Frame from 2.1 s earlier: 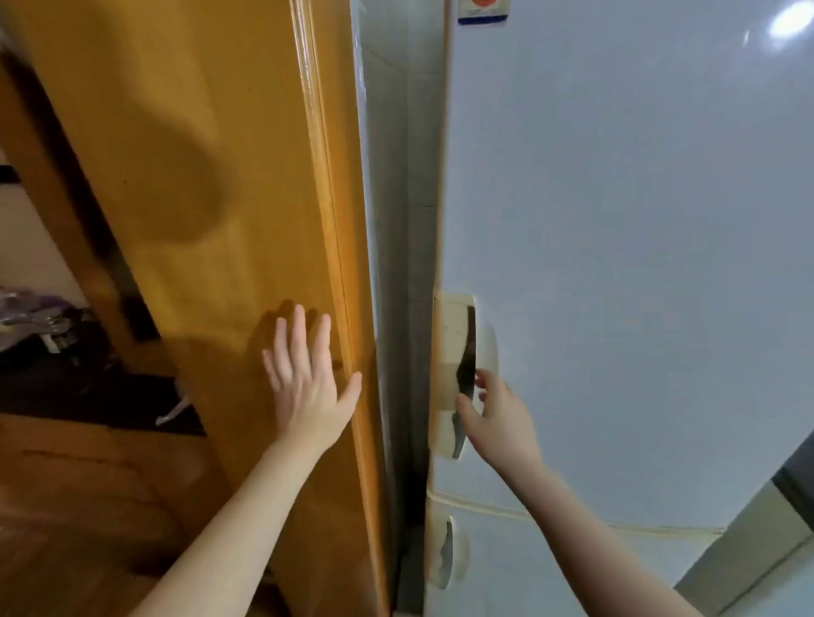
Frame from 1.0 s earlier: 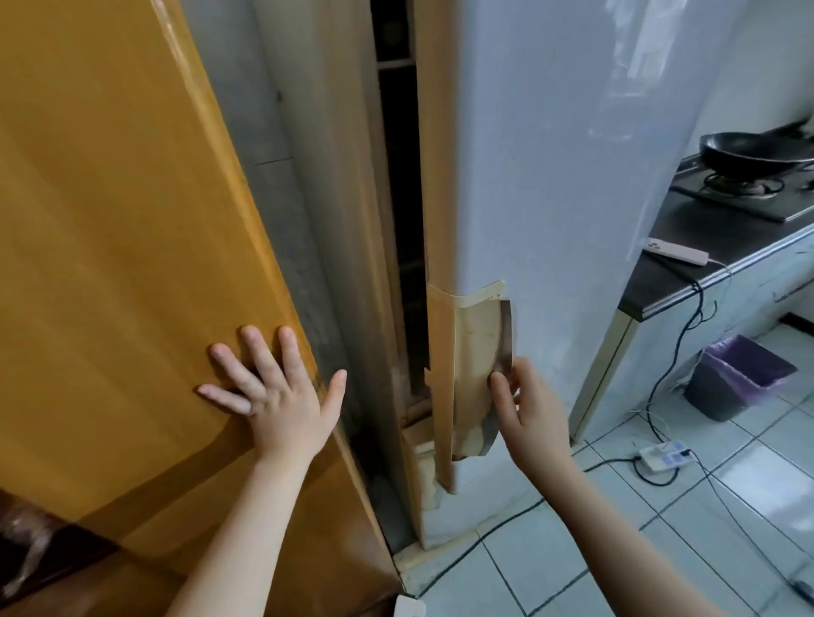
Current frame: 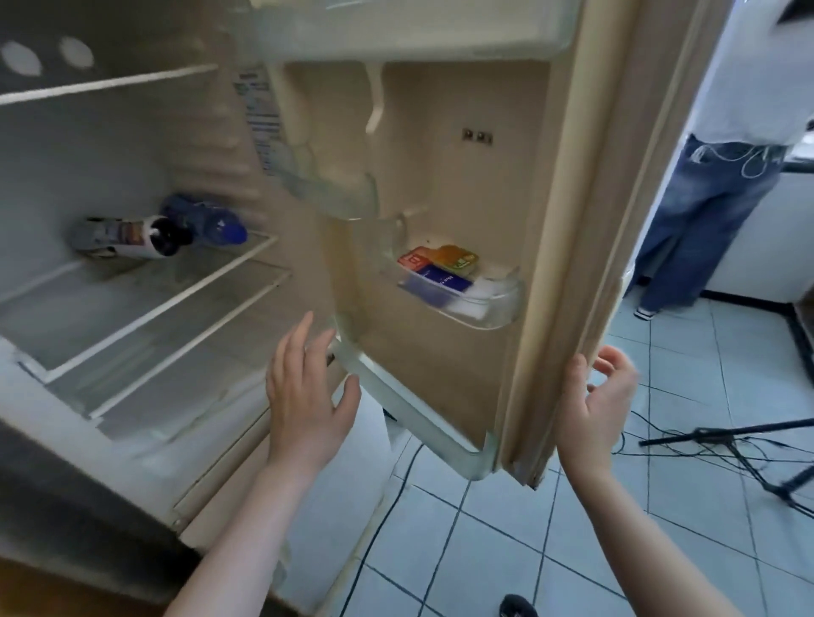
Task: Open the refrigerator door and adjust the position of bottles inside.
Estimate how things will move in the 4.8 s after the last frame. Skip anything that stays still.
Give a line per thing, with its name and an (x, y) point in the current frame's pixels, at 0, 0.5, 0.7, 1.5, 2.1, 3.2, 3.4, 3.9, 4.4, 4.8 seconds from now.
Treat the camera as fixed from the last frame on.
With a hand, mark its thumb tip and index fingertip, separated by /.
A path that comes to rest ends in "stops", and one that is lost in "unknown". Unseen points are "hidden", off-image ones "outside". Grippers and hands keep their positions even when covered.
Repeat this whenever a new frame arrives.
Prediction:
white upper refrigerator door: (471, 216) (478, 156) (479, 151) (338, 211) stops
iced tea bottle with black cap: (127, 237) (127, 237) (127, 237) (127, 237) (127, 237) (132, 234) (131, 233) (81, 230) (65, 237) (63, 235)
blue sports drink bottle: (203, 220) (203, 220) (203, 220) (203, 220) (203, 220) (206, 221) (207, 223) (169, 194) (161, 198) (154, 200)
left hand: (352, 373)/(332, 332) (411, 236)/(369, 193) (406, 226)/(374, 170) (405, 206)/(379, 155) (410, 189)/(398, 149) (158, 256)/(159, 212) (159, 255)/(158, 218) (82, 199)/(30, 191) (66, 219)/(5, 206) (102, 233)/(9, 233)
right hand: (583, 358)/(599, 348) (633, 251)/(616, 261) (617, 234)/(609, 229) (504, 201)/(503, 171) (479, 195)/(489, 159) (231, 245)/(228, 223) (228, 248)/(227, 224) (154, 166)/(152, 145) (121, 127)/(119, 120) (117, 159)/(146, 135)

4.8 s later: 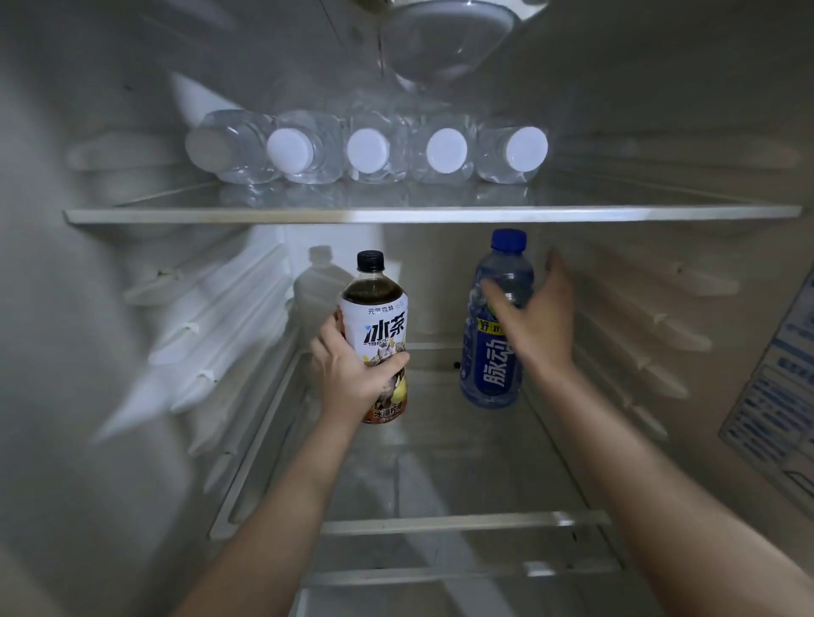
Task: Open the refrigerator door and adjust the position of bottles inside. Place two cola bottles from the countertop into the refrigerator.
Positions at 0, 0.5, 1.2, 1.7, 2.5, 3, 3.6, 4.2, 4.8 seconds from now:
iced tea bottle with black cap: (375, 341) (348, 324) (322, 306) (313, 304) (318, 308) hidden hidden hidden hidden
blue sports drink bottle: (497, 324) (502, 317) (513, 296) (516, 292) (510, 307) (510, 307) hidden hidden hidden
left hand: (408, 358)/(339, 317) (373, 361)/(312, 321) (340, 354)/(294, 320) (332, 353)/(288, 322) (390, 369)/(379, 348) outside unknown
right hand: (485, 283)/(541, 258) (474, 367)/(535, 319) (491, 343)/(538, 314) (497, 344)/(542, 319) (529, 386)/(541, 366) outside unknown

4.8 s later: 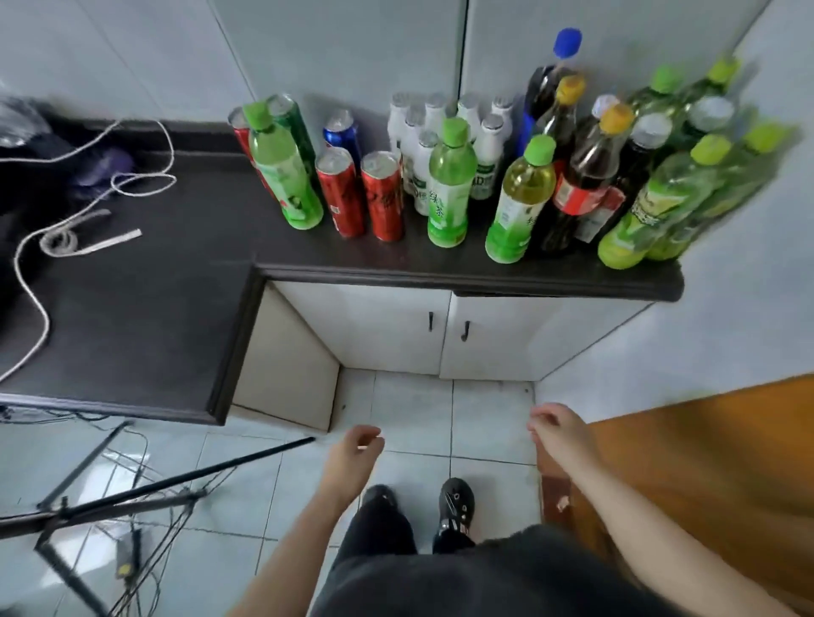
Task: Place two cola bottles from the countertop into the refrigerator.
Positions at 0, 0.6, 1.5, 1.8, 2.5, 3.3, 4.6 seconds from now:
cola bottle with yellow cap: (549, 137) (549, 137) (550, 141) (569, 93) outside outside hidden
cola bottle with yellow cap: (582, 188) (582, 188) (580, 198) (631, 167) outside (60, 494) hidden
left hand: (380, 441)/(380, 434) (403, 171)/(409, 164) (572, 110)/(579, 82) (598, 39)/outside outside outside unknown
right hand: (532, 417)/(525, 412) (561, 195)/(573, 177) (594, 134)/(599, 143) (675, 73)/(671, 82) outside outside unknown

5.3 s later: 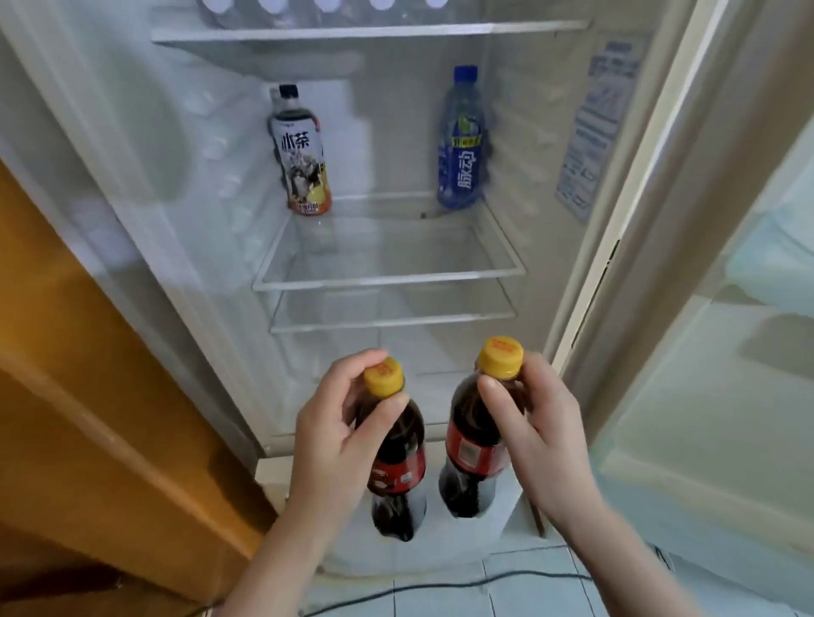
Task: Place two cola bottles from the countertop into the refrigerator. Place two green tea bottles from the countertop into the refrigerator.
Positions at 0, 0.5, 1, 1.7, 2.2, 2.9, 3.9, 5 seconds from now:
cola bottle with yellow cap: (394, 455) (405, 166) (423, 154) (424, 166) (426, 175) (430, 147) (427, 143) hidden
cola bottle with yellow cap: (481, 435) (462, 171) (463, 158) (466, 163) (471, 172) (467, 148) (460, 144) hidden
left hand: (402, 398)/(392, 355) (393, 108)/(388, 71) (428, 112)/(422, 77) (437, 167)/(413, 129) (431, 248)/(427, 219) (435, 210)/(421, 188) (486, 295)/(493, 283) outside
right hand: (486, 382)/(486, 383) (461, 121)/(459, 118) (460, 107)/(462, 99) (459, 155)/(482, 115) (452, 236)/(475, 204) (453, 195)/(478, 176) (515, 334)/(510, 323) unknown

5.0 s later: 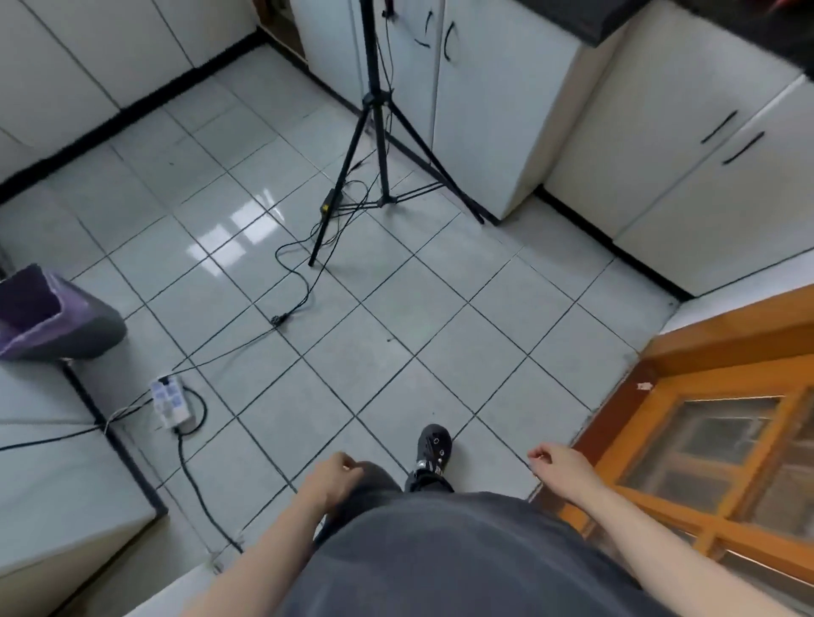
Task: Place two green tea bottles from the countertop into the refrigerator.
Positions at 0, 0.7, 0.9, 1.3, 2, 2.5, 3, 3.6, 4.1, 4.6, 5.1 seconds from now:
bright green tea bottle: hidden outside outside outside outside outside outside outside (775, 63) (659, 97) (434, 275)
amber green tea bottle: hidden outside outside outside outside outside outside outside outside (734, 30) (478, 141)
left hand: (365, 470)/(355, 470) (498, 240)/(487, 248) (554, 182)/(541, 189) (653, 161)/(640, 170) outside outside outside outside outside outside/(678, 1) (409, 205)/(391, 215)
right hand: (529, 461)/(524, 463) (667, 358)/(658, 361) (687, 303)/(681, 302) (760, 263)/(757, 260) outside outside outside outside outside outside (482, 65)/(460, 82)

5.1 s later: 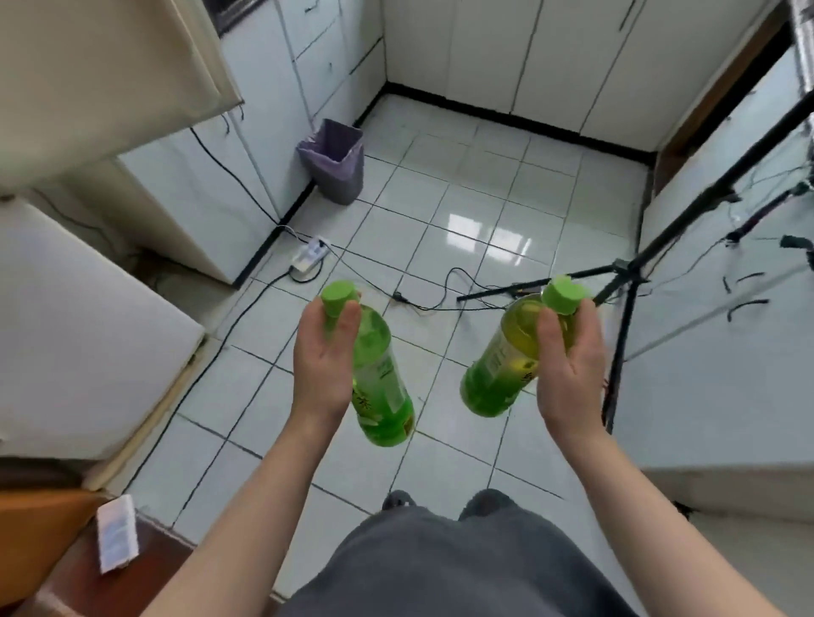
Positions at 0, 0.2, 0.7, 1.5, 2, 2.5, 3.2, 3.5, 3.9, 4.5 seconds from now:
bright green tea bottle: (369, 369) (271, 347) (19, 266) outside outside outside outside outside outside outside
amber green tea bottle: (515, 352) (376, 291) (67, 172) outside outside outside outside outside outside outside
left hand: (353, 300)/(360, 295) (230, 286)/(242, 281) outside outside outside outside outside outside outside outside
right hand: (544, 307)/(534, 301) (384, 247)/(386, 249) (69, 147)/(61, 140) outside outside outside outside outside outside outside

